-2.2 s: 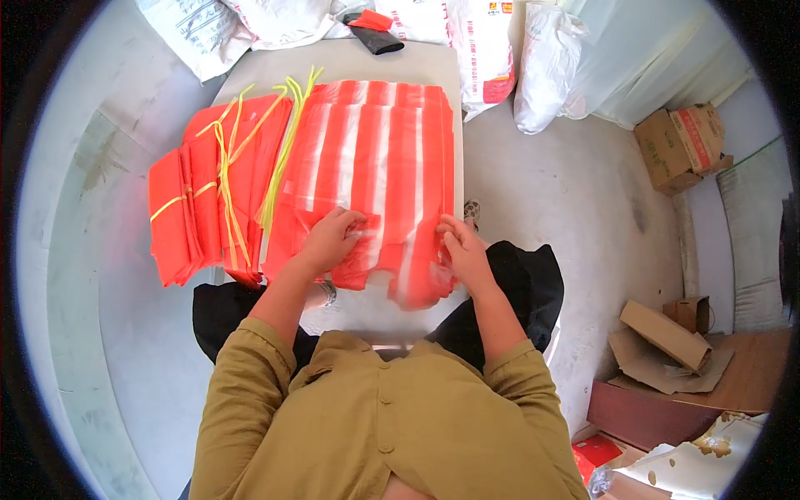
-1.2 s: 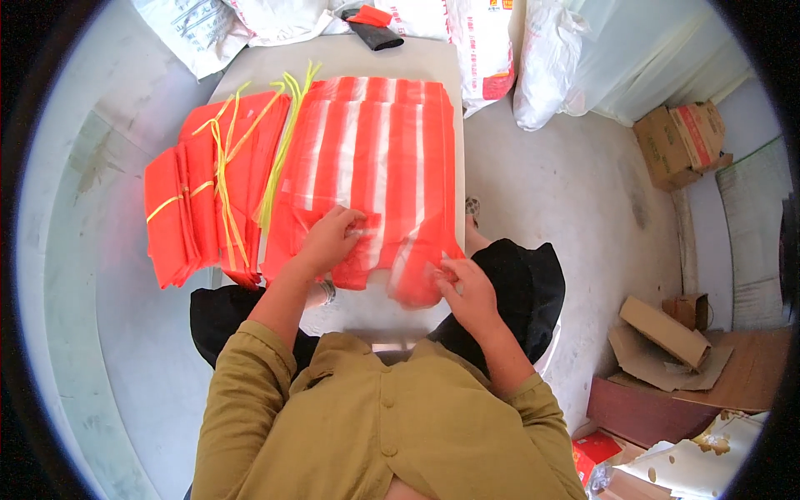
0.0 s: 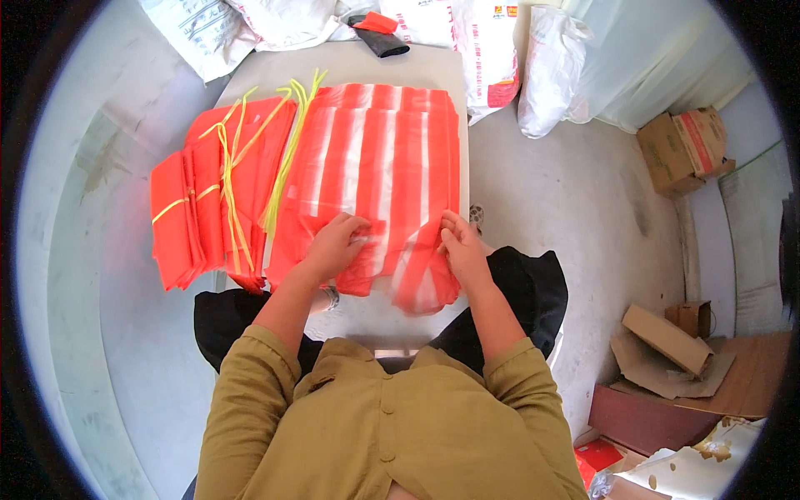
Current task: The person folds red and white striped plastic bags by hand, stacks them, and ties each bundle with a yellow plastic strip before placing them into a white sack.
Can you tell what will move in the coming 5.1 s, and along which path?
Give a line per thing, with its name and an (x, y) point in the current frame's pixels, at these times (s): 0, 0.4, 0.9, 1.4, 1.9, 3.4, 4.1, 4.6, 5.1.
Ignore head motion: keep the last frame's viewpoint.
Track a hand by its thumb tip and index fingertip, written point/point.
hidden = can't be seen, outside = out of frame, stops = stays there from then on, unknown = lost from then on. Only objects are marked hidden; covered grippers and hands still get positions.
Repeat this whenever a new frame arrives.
left hand: (361, 241)/(366, 226) (361, 241)/(365, 226) (362, 241)/(366, 226) (363, 241)/(367, 226) (361, 241)/(366, 226) (381, 254)/(366, 225) (382, 259)/(364, 224) (378, 261)/(366, 223) (372, 271)/(375, 238)
right hand: (442, 232)/(442, 213) (428, 237)/(428, 216) (448, 261)/(448, 242) (442, 234)/(447, 213) (441, 264)/(434, 258) (448, 236)/(447, 218) (434, 241)/(430, 224) (430, 274)/(423, 267) (398, 215)/(389, 217)

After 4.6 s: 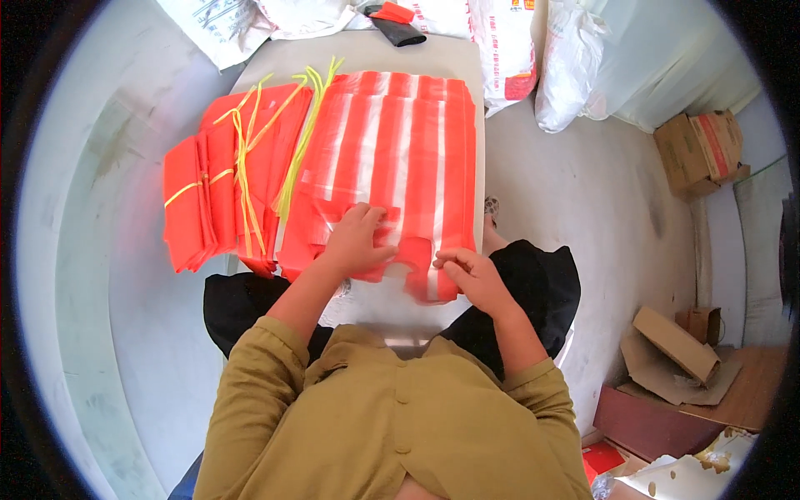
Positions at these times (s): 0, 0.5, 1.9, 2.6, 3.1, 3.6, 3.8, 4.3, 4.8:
bunch of red and white striped plastic bags: (394, 165) (389, 163) (389, 164) (388, 156) (387, 156) (384, 153) (382, 151) (377, 154) (381, 175)
left hand: (392, 249)/(381, 210) (385, 259)/(390, 225) (364, 234)/(380, 224) (383, 232)/(379, 223) (386, 224)/(379, 218) (377, 235)/(386, 213) (374, 228)/(385, 209) (344, 223)/(348, 215) (346, 222)/(341, 208)
right hand: (444, 264)/(437, 257) (413, 203)/(405, 205) (406, 248)/(386, 229) (406, 218)/(407, 225) (406, 244)/(397, 227) (409, 235)/(398, 215) (411, 229)/(397, 212) (417, 224)/(408, 212) (421, 199)/(429, 201)

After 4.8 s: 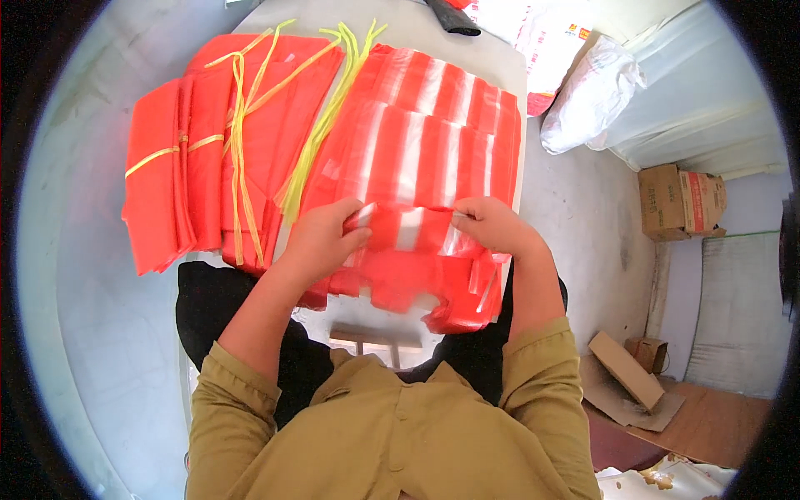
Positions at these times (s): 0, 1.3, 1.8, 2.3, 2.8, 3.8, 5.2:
bunch of red and white striped plastic bags: (415, 184) (430, 182) (433, 182) (431, 181) (439, 186) (437, 188) (419, 181)
left hand: (366, 235)/(358, 214) (364, 206)/(354, 198) (364, 207)/(353, 199) (367, 210)/(360, 189) (413, 229)/(422, 194) (418, 255)/(425, 243) (377, 248)/(405, 214)
right hand: (454, 221)/(459, 224) (468, 269)/(458, 251) (510, 238)/(511, 232) (485, 234)/(495, 216) (476, 237)/(492, 211) (474, 271)/(464, 245) (438, 262)/(429, 219)

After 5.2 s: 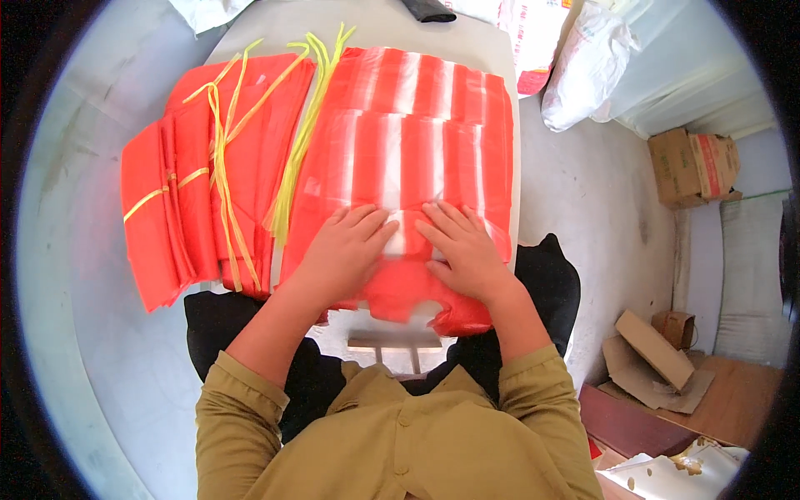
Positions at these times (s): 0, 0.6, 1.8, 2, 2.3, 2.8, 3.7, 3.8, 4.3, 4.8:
bunch of red and white striped plastic bags: (405, 185) (406, 183) (409, 205) (405, 205) (406, 205) (410, 206) (414, 196) (416, 199) (405, 221) (425, 221)
left hand: (371, 259)/(394, 221) (353, 252)/(372, 215) (348, 206)/(342, 196) (344, 206)/(339, 199) (343, 206)/(338, 199) (342, 203)/(334, 190) (368, 223)/(382, 201) (362, 226)/(375, 206) (353, 203)/(348, 177) (388, 236)/(399, 207)
right hand: (435, 266)/(420, 223) (468, 246)/(448, 220) (448, 219)/(458, 213) (440, 212)/(450, 213) (444, 209)/(455, 211) (418, 258)/(417, 206) (463, 237)/(447, 207) (477, 235)/(460, 212) (472, 211)/(473, 189) (461, 235)/(445, 207)

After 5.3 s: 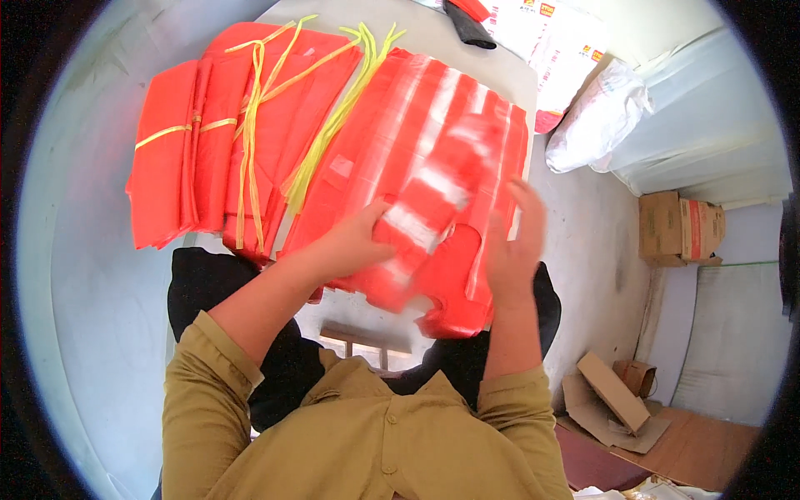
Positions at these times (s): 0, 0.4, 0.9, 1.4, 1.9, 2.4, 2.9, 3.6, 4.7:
bunch of red and white striped plastic bags: (425, 212) (413, 216) (415, 212) (413, 209) (409, 202) (417, 205) (414, 203) (411, 210) (388, 207)
left hand: (386, 248)/(392, 209) (393, 235)/(403, 187) (417, 263)/(423, 192) (407, 275)/(429, 215) (416, 283)/(428, 237) (410, 284)/(423, 246) (418, 283)/(431, 247) (396, 313)/(417, 272) (373, 236)/(368, 193)
right hand: (489, 214)/(502, 188) (441, 232)/(449, 209) (446, 204)/(455, 185) (466, 173)/(445, 161) (428, 147)/(456, 119) (400, 203)/(396, 166) (403, 174)/(412, 134) (429, 155)/(448, 124) (418, 224)/(420, 198)

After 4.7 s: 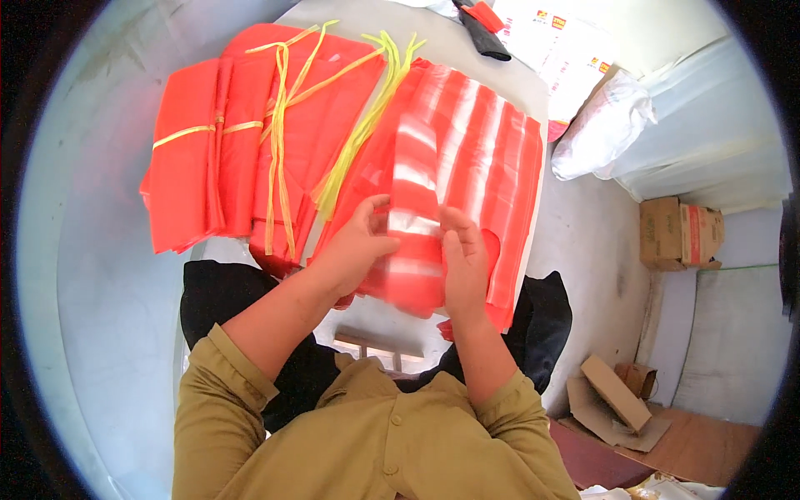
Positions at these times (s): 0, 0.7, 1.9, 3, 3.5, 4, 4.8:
bunch of red and white striped plastic bags: (414, 215) (441, 229) (473, 236) (447, 237) stops
yellow plastic strip: (274, 149) (274, 149) (372, 174) (438, 238) (438, 237) (447, 243) (462, 253)
left hand: (399, 243)/(392, 200) (429, 345)/(457, 316) (451, 242)/(445, 243) (402, 250)/(410, 221) (385, 222)/(386, 218) (397, 223)/(391, 220) (437, 247)/(439, 238)
right hand: (444, 232)/(444, 207) (445, 240)/(467, 217) (475, 248)/(479, 226) (519, 266)/(518, 261) (500, 263)/(497, 257) (521, 268)/(521, 272) (500, 226)/(470, 220)

